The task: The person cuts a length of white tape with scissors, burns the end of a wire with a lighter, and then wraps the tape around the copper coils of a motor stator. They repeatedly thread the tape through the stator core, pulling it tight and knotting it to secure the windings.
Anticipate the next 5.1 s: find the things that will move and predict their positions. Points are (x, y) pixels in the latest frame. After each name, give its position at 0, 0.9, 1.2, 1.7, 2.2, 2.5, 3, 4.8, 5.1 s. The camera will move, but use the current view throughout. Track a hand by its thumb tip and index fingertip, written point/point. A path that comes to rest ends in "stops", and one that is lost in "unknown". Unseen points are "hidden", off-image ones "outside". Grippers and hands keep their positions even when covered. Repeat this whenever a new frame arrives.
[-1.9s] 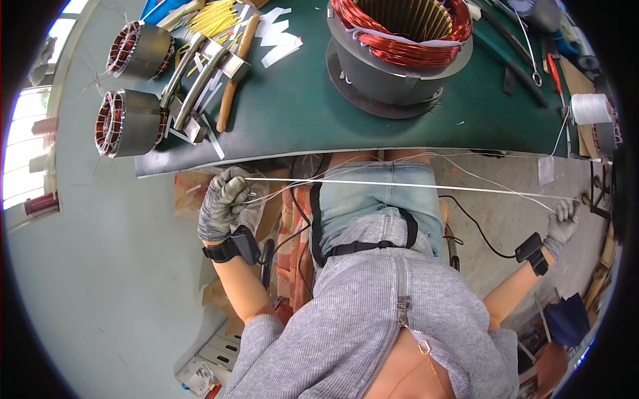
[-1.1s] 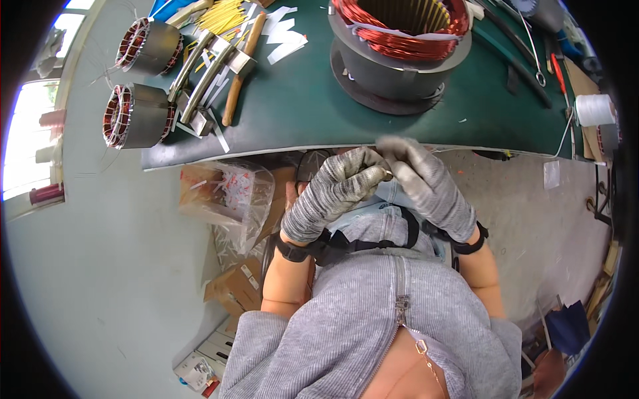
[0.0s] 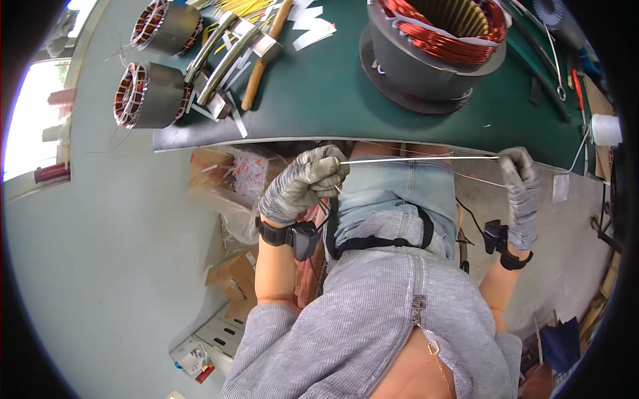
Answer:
white binding tape: (417, 160) (385, 156) (454, 173) (458, 195) (479, 281) (472, 306) (455, 329) (463, 172) (483, 166)
left hand: (329, 157)/(339, 168) (162, 161)/(164, 161) (173, 154)/(173, 154) (201, 133)/(200, 132) (203, 134)/(200, 131) (200, 137)/(197, 134) (176, 164)/(173, 161) (375, 155)/(369, 131) (452, 175)/(452, 175)
right hand: (502, 162)/(501, 161) (590, 211)/(591, 204) (595, 211)/(597, 211) (603, 237)/(605, 241) unknown

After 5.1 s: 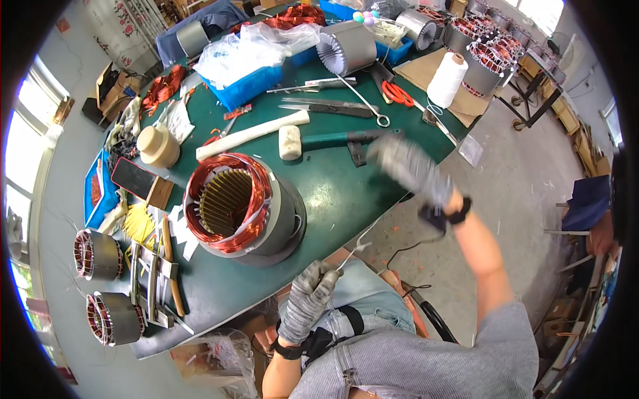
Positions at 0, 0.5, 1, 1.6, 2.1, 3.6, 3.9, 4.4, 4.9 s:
white binding tape: (354, 249) (319, 259) (326, 255) (363, 247) (352, 237) (312, 285) (313, 285) (312, 284) (315, 276)
large red-handled scissors: (393, 91) (407, 107) (378, 285) (406, 220) (408, 121) stops
left hand: (334, 277)/(336, 276) (306, 266)/(312, 268) (316, 259)/(324, 255) (353, 260)/(357, 255) (348, 251)/(356, 252) (308, 293)/(311, 288) (308, 293)/(310, 290) (310, 292)/(311, 288) (312, 289)/(307, 276)
right hand: (384, 165)/(376, 160) (399, 113)/(397, 96) (389, 280)/(361, 295) (419, 204)/(393, 222) (365, 222)/(359, 219) (318, 289)/(312, 281) (319, 289)/(313, 281) (316, 286)/(310, 278) (312, 270)/(312, 267)

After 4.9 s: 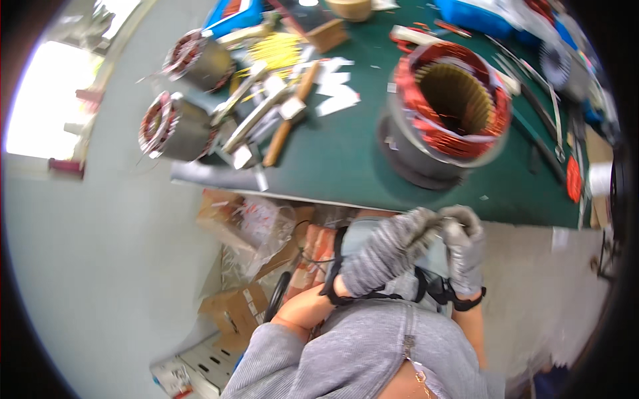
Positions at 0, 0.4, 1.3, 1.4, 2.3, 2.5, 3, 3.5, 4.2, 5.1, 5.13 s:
white binding tape: (439, 225) (440, 221) (394, 237) (396, 238) (426, 247) (429, 231) (447, 219) (450, 224) (437, 238) (435, 225) (435, 225)
left hand: (428, 235)/(432, 219) (386, 200)/(404, 208) (249, 216)/(259, 187) (209, 199)/(213, 185) (419, 250)/(416, 242) (357, 222)/(352, 226) (343, 212)/(336, 189) (447, 234)/(450, 234) (434, 247)/(436, 241) (434, 238)/(440, 229) (433, 238)/(439, 229)
right hand: (444, 219)/(442, 215) (480, 210)/(474, 202) (442, 262)/(441, 238) (482, 256)/(481, 245) (430, 256)/(432, 247) (484, 245)/(487, 239) (513, 244)/(517, 240) (441, 257)/(452, 250) (449, 247)/(446, 239) (442, 236)/(439, 232) (444, 235)/(441, 229)

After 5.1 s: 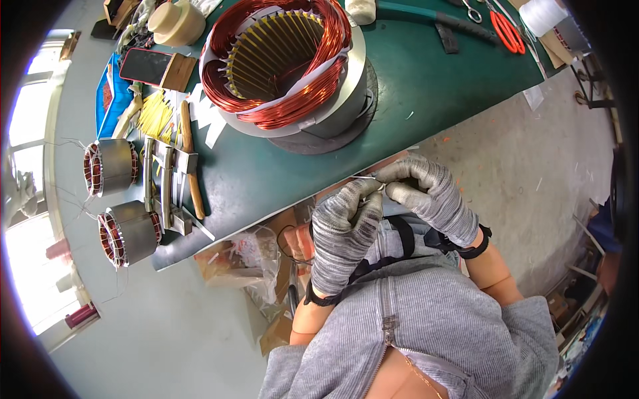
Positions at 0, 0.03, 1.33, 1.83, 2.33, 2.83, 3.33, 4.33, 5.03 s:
white binding tape: (373, 181) (374, 180) (384, 178) (419, 176) (410, 205) (382, 191) (397, 187) (278, 160) (287, 159)
left hand: (378, 196)/(379, 183) (378, 196)/(379, 183) (374, 195)/(377, 187) (387, 181)/(392, 163) (413, 200)/(422, 187) (389, 191)/(387, 182) (392, 190)/(391, 191) (276, 166)/(271, 160) (283, 165)/(277, 159)
right hand: (390, 186)/(384, 183) (391, 184)/(384, 179) (391, 198)/(408, 178) (456, 140)/(412, 125) (437, 155)/(391, 155) (401, 195)/(398, 177) (406, 193)/(401, 181) outside outside

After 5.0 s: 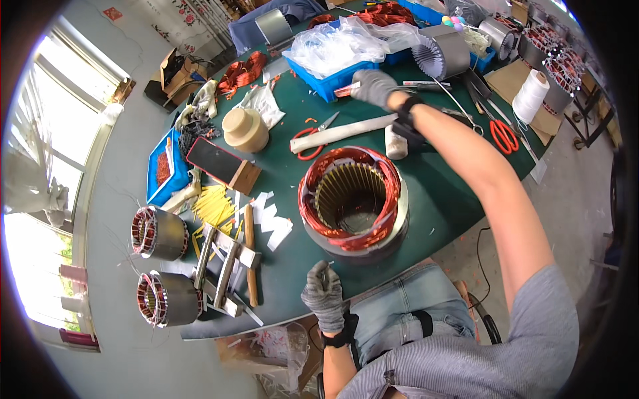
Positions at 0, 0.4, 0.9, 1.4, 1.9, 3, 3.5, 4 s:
white binding tape: (330, 264) (370, 272) (386, 275) (393, 274) (396, 274) (388, 279) stops
red lighter: (347, 90) (462, 196) (425, 239) (409, 271) (407, 273) (401, 281) (401, 279) (404, 268)
left hand: (327, 269)/(322, 264) (362, 275)/(364, 270) (384, 280)/(382, 275) (387, 280)/(383, 272) (390, 281)/(386, 272) (387, 284)/(384, 277) stops
right hand: (345, 91)/(357, 89) (455, 211)/(450, 200) (425, 247)/(416, 248) (408, 261)/(402, 276) (409, 257)/(399, 276) (402, 264)/(398, 288) (403, 260)/(396, 283) (407, 265)/(403, 264)

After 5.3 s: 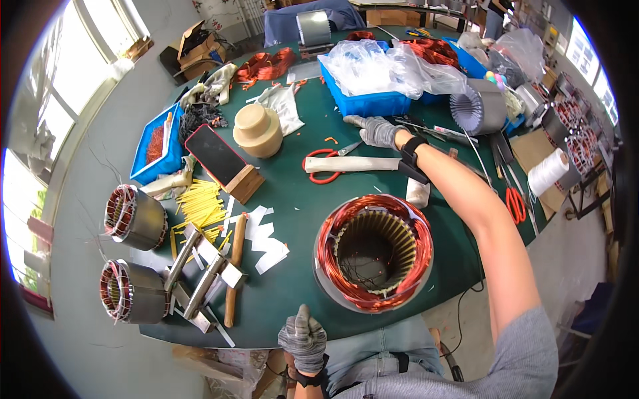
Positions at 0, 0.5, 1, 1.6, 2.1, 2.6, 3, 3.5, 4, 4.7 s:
white binding tape: hidden hidden hidden hidden (404, 346) (426, 391) (440, 386) (442, 389) (459, 303) (452, 319)
green-handled knife: hidden hidden (373, 136) (336, 144) stops
left hand: (306, 317)/(310, 305) (308, 319)/(311, 307) (307, 316)/(306, 304) (309, 329)/(287, 297) (402, 364)/(394, 298) (354, 361)/(355, 327) (358, 356)/(355, 325) (328, 348)/(327, 323) (293, 348)/(286, 328) (418, 343)/(417, 298)
right hand: (368, 132)/(350, 121) (365, 132)/(368, 125) (366, 157)/(375, 164) (425, 249)/(428, 220) (411, 344)/(414, 341) unknown

